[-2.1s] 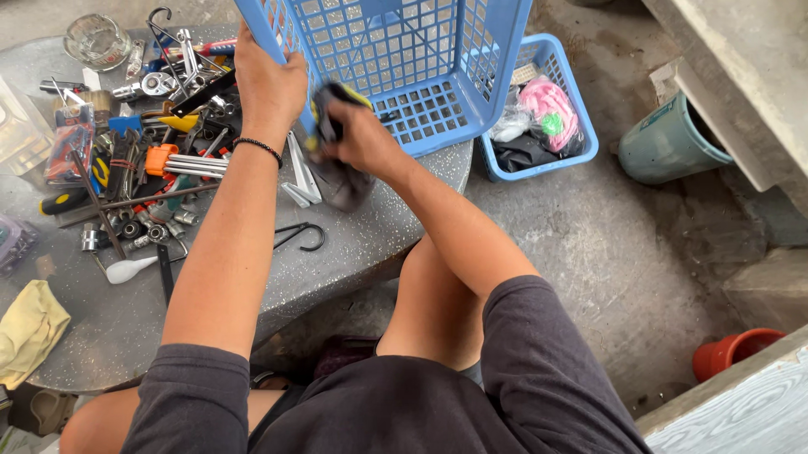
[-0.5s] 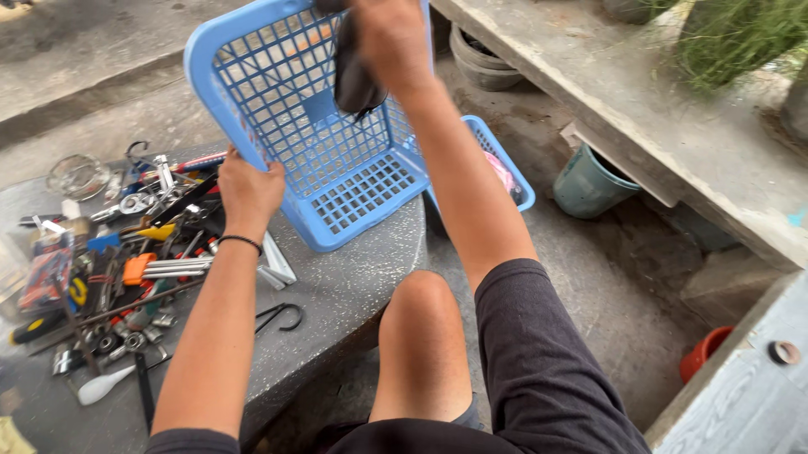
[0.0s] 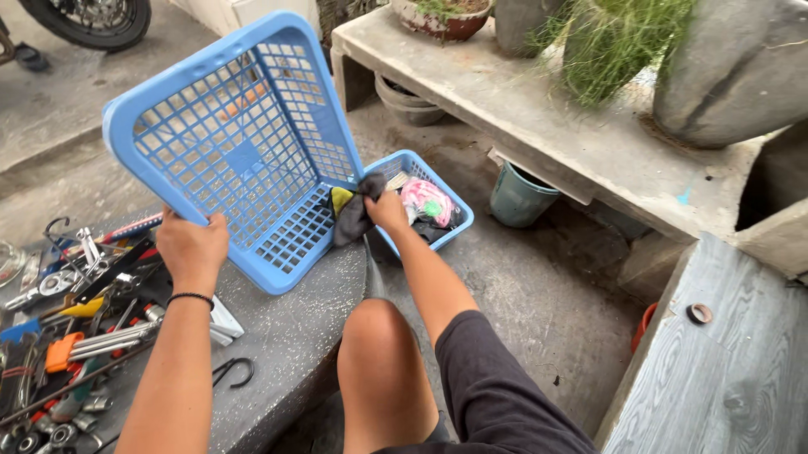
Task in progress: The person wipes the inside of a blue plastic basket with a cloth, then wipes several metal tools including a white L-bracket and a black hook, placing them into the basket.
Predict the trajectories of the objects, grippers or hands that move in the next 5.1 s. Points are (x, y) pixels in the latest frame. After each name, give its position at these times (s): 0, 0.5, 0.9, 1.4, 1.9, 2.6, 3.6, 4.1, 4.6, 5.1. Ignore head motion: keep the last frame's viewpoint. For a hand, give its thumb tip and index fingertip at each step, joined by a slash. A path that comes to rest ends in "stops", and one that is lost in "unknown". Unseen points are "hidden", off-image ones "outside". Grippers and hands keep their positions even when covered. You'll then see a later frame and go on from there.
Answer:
large blue plastic basket: (246, 154) (241, 147) (303, 176) (314, 189) (290, 197) (305, 177) stops
gray and yellow cloth: (355, 209) (373, 226) (404, 226) (398, 231) (368, 244) (212, 435) outside outside (196, 388) (196, 388)
white L-bracket: (226, 322) (226, 322) (226, 322) (226, 322) (226, 322) (226, 322) (232, 311) (214, 327) (226, 369) (129, 450)
white L-bracket: (220, 332) (220, 332) (220, 332) (220, 332) (220, 332) (220, 332) (231, 318) (216, 331) (233, 361) (160, 436)
left hand: (212, 214)/(193, 205) (237, 212)/(225, 201) (256, 204)/(266, 212) (250, 220)/(215, 215) (145, 315)/(118, 295) outside/(145, 438) outside outside (223, 421)/(196, 400) outside/(112, 440)
right hand: (363, 197)/(373, 196) (387, 214)/(391, 205) (405, 208)/(406, 199) (392, 209)/(396, 199) (356, 223)/(359, 210) (210, 452)/(168, 423) (238, 331)/(239, 319) (228, 335)/(222, 325) (226, 399)/(204, 392) (208, 440)/(174, 400)

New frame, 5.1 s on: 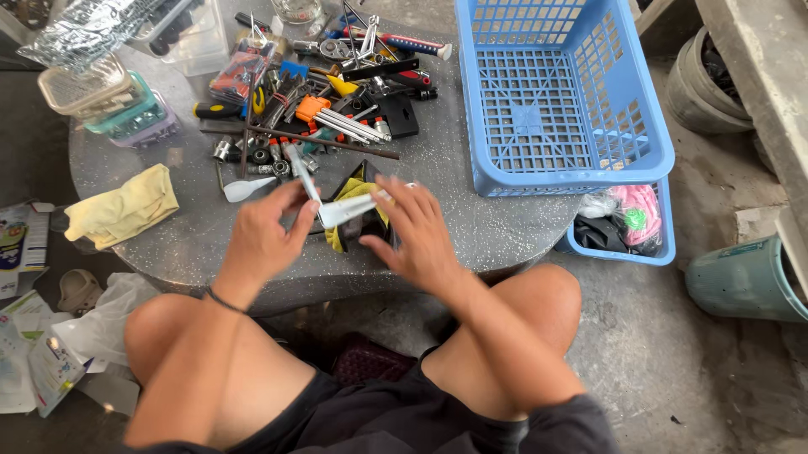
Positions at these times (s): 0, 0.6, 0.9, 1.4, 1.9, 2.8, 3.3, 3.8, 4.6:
gray and yellow cloth: (357, 214) (357, 214) (357, 214) (357, 214) (357, 214) (357, 214) (357, 214) (360, 217) (379, 185)
white L-bracket: (318, 206) (358, 166) (361, 161) (359, 162) (366, 163) (292, 147) (288, 149) (285, 157) (355, 180)
white L-bracket: (335, 214) (366, 181) (370, 180) (370, 176) (379, 179) (426, 169) (437, 172) stops
left hand: (318, 207)/(316, 189) (357, 185)/(357, 155) (359, 188)/(361, 159) (360, 189)/(358, 162) (369, 192)/(365, 163) (288, 147)/(283, 131) (288, 147)/(283, 132) (280, 152)/(280, 143) (350, 177)/(356, 180)
right hand: (365, 246)/(374, 197) (356, 198)/(354, 156) (358, 197)/(357, 156) (363, 194)/(356, 160) (369, 196)/(366, 167) (406, 167)/(424, 159) (377, 159)/(395, 128) (377, 196)/(382, 195) (378, 187)/(367, 170)

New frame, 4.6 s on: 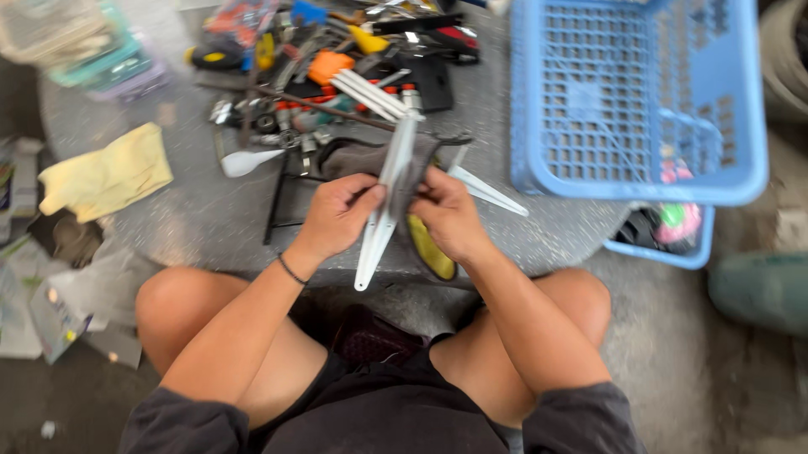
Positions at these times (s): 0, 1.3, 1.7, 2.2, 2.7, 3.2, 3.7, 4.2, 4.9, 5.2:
gray and yellow cloth: (410, 195) (402, 215) (396, 234) (436, 195) (415, 203) (470, 166) (413, 198) (426, 180) (419, 188) (439, 165)
white L-bracket: (388, 199) (396, 215) (397, 214) (397, 208) (395, 200) (346, 151) (379, 241) (370, 199) (371, 195) (372, 193)
left hand: (381, 192)/(386, 193) (388, 210)/(387, 222) (391, 202)/(391, 208) (390, 206)/(384, 222) (398, 215)/(403, 225) (348, 173)/(373, 182) (348, 207)/(364, 214) (398, 222)/(376, 207) (364, 195)/(365, 206) (342, 192)/(348, 217)
right hand: (411, 203)/(400, 183) (440, 199)/(446, 179) (411, 217)/(411, 193) (459, 178)/(463, 166) (415, 192)/(413, 183) (503, 163)/(505, 149) (416, 218)/(401, 199) (412, 203)/(413, 180) (404, 211)/(408, 190) (420, 182)/(437, 161)

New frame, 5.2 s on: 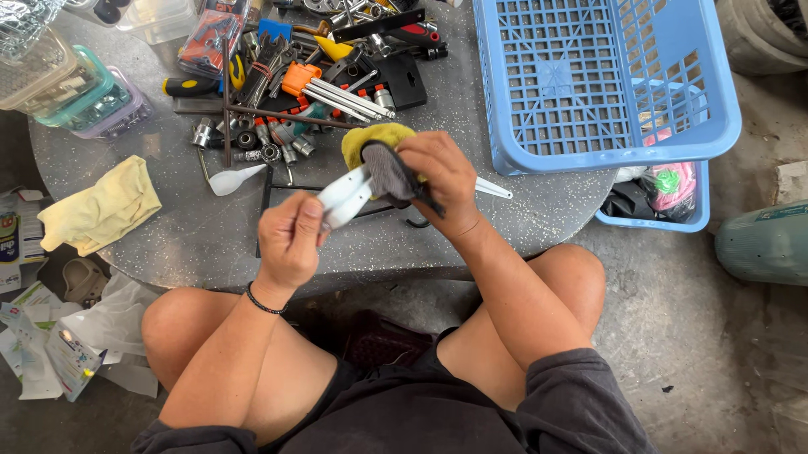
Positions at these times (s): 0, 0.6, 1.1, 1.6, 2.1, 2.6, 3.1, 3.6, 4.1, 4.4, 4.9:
gray and yellow cloth: (389, 164) (372, 215) (363, 237) (378, 202) (388, 194) (392, 188) (409, 184) (378, 174) (389, 183) (395, 171) (384, 271)
white L-bracket: (343, 199) (365, 202) (363, 185) (373, 214) (381, 169) (357, 182) (323, 165) (335, 210) (266, 136) (326, 168) (326, 214)
left hand: (313, 202)/(325, 226) (346, 209)/(338, 217) (349, 207)/(331, 210) (369, 229)/(352, 215) (367, 230)/(334, 187) (358, 211)/(365, 191) (331, 198)/(319, 171) (339, 221)/(330, 184) (271, 177)/(252, 139) (303, 189)/(298, 164) (305, 206)/(314, 186)
right hand: (391, 182)/(402, 158) (387, 175)/(380, 185) (360, 221)/(354, 205) (384, 177)/(380, 181) (394, 162)/(391, 154) (375, 189)/(381, 177) (405, 182)/(410, 161) (365, 200)/(364, 186) (403, 176)/(411, 164) (399, 175)/(399, 155) (367, 230)/(358, 241)

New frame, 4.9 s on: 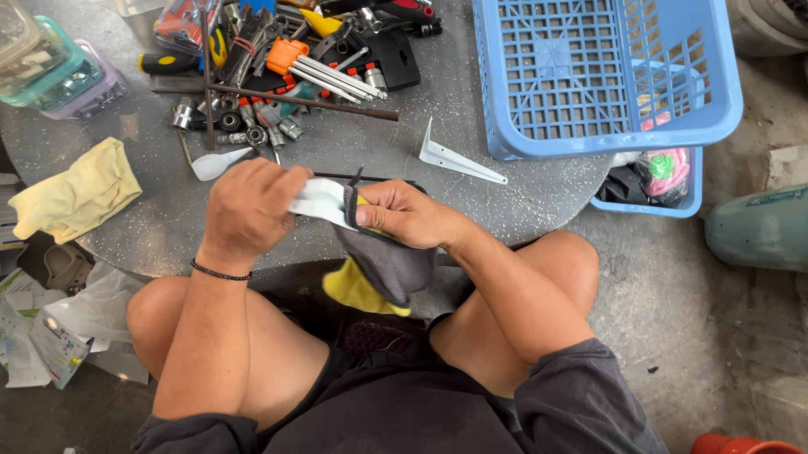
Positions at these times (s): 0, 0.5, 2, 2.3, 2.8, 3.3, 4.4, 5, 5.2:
gray and yellow cloth: (379, 259) (392, 220) (359, 237) (368, 206) (367, 213) (376, 217) (339, 222) (377, 219) (372, 215)
white L-bracket: (318, 199) (158, 100) (200, 183) (191, 151) (279, 150) (292, 165) (161, 202) stops
white L-bracket: (444, 158) (444, 158) (444, 158) (444, 158) (444, 158) (444, 158) (369, 170) (271, 138) (310, 147)
left hand: (296, 192)/(305, 170) (175, 129)/(197, 127) (125, 157)/(142, 163) (169, 176)/(212, 165) (318, 165)/(299, 135) (301, 169)/(285, 149) (250, 195)/(280, 191) (274, 174)/(282, 164) (303, 181)/(307, 169)
right hand: (361, 216)/(351, 228) (391, 155)/(376, 167) (340, 205)/(333, 191) (361, 148)/(362, 138) (399, 188)/(367, 166) (379, 179)/(379, 164) (378, 214)/(372, 216) (374, 190)/(396, 176) (378, 181)/(393, 181)

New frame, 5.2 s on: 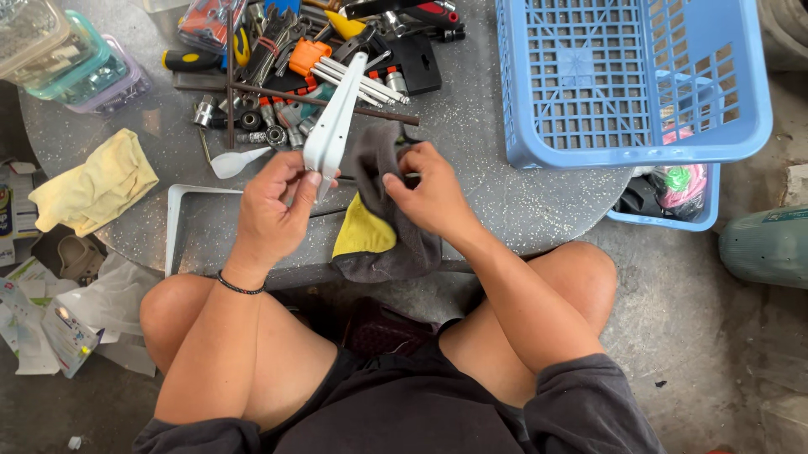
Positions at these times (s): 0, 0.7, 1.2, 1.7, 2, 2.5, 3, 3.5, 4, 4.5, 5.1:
gray and yellow cloth: (383, 212) (387, 195) (382, 217) (393, 207) (410, 208) (444, 163) (390, 194) (415, 159) (402, 173) (380, 204) (404, 178)
white L-bracket: (326, 141) (354, 156) (390, 148) (387, 172) (402, 208) (387, 208) (326, 191) (360, 200) (341, 176) (355, 188) (358, 189)
left hand: (317, 175)/(322, 164) (353, 198)/(355, 186) (353, 221)/(371, 206) (355, 226)/(373, 209) (369, 242)/(389, 226) (365, 241)/(377, 233) (321, 182)/(348, 181) (355, 193)/(370, 214) (329, 177)/(356, 197) (347, 190)/(358, 218) (352, 192)/(360, 224)
right hand: (390, 179)/(405, 179) (384, 186)/(380, 169) (390, 179)/(386, 192) (386, 195)/(381, 190) (410, 168)/(401, 166) (482, 119)/(458, 119) (390, 187)/(391, 170) (411, 141)/(405, 144) (401, 175)/(396, 165) (368, 203)/(363, 194) (412, 154)/(409, 145)

